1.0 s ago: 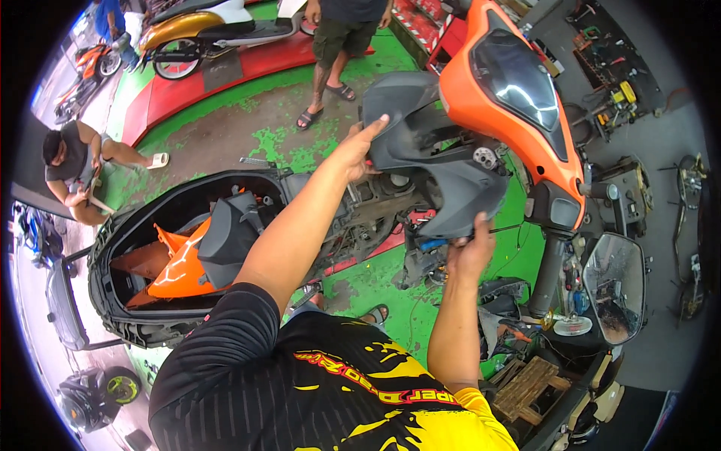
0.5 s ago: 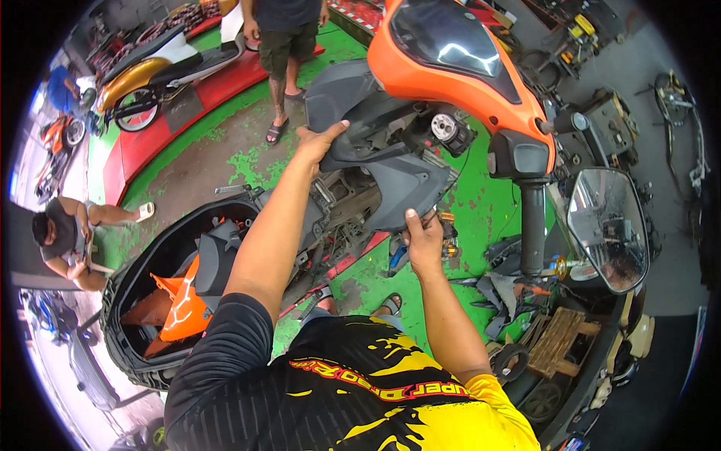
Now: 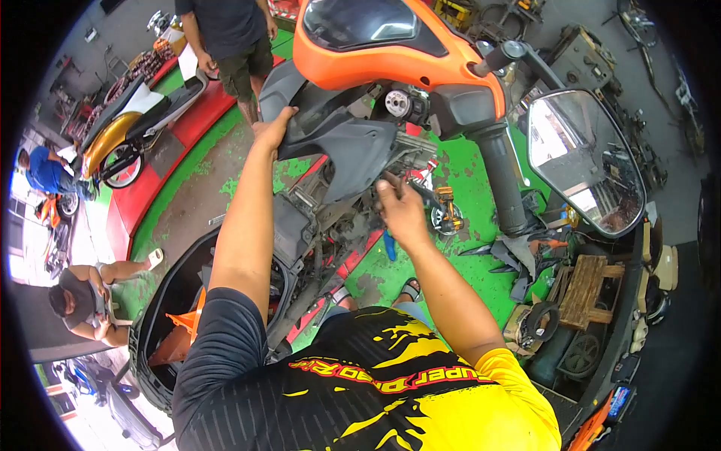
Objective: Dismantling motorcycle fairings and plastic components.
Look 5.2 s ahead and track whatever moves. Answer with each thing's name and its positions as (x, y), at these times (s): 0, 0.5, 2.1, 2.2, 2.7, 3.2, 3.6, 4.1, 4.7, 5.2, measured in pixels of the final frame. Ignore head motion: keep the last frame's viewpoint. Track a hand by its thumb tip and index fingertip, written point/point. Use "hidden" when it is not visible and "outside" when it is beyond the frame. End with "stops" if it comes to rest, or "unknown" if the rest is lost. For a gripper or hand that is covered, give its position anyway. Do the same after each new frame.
dark grey plastic inner fairing: (336, 138) (312, 149) hidden hidden hidden hidden hidden hidden hidden hidden
blue-handled screwdriver: (389, 241) (432, 227) (496, 280) (493, 309) (508, 311) (493, 276) (494, 213) (497, 215) (502, 209) (504, 210)
right hand: (383, 183)/(384, 183) (421, 173)/(422, 172) (491, 279)/(492, 281) (490, 280)/(491, 283) (498, 283)/(499, 288) (485, 245)/(485, 249) (477, 181)/(477, 183) (472, 194)/(476, 197) (477, 191)/(479, 194) (478, 193)/(482, 195)

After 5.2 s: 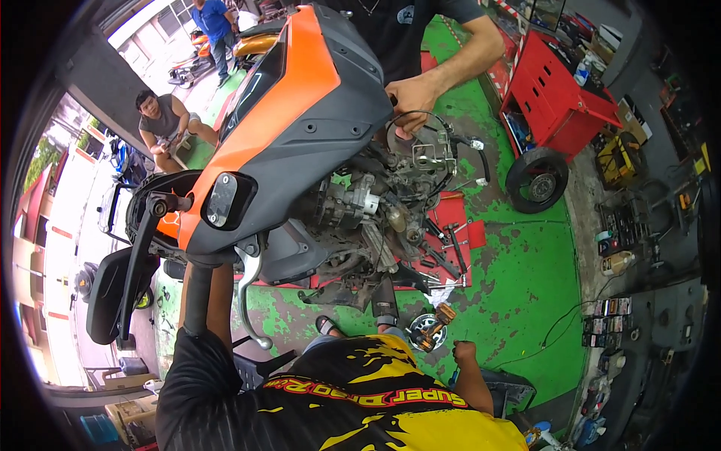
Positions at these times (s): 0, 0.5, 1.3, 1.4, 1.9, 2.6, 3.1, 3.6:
dark grey plastic inner fairing: hidden hidden hidden hidden hidden (224, 307) (247, 298) (330, 352)
blue-handled screwdriver: (454, 377) (452, 377) (450, 377) (451, 379) (454, 378) (437, 401) (396, 443) hidden
right hand: (453, 341)/(453, 346) (452, 342)/(452, 346) (452, 341)/(451, 344) (452, 343)/(452, 347) (451, 342)/(452, 347) (439, 365)/(439, 368) (408, 413)/(409, 418) (400, 445)/(402, 444)

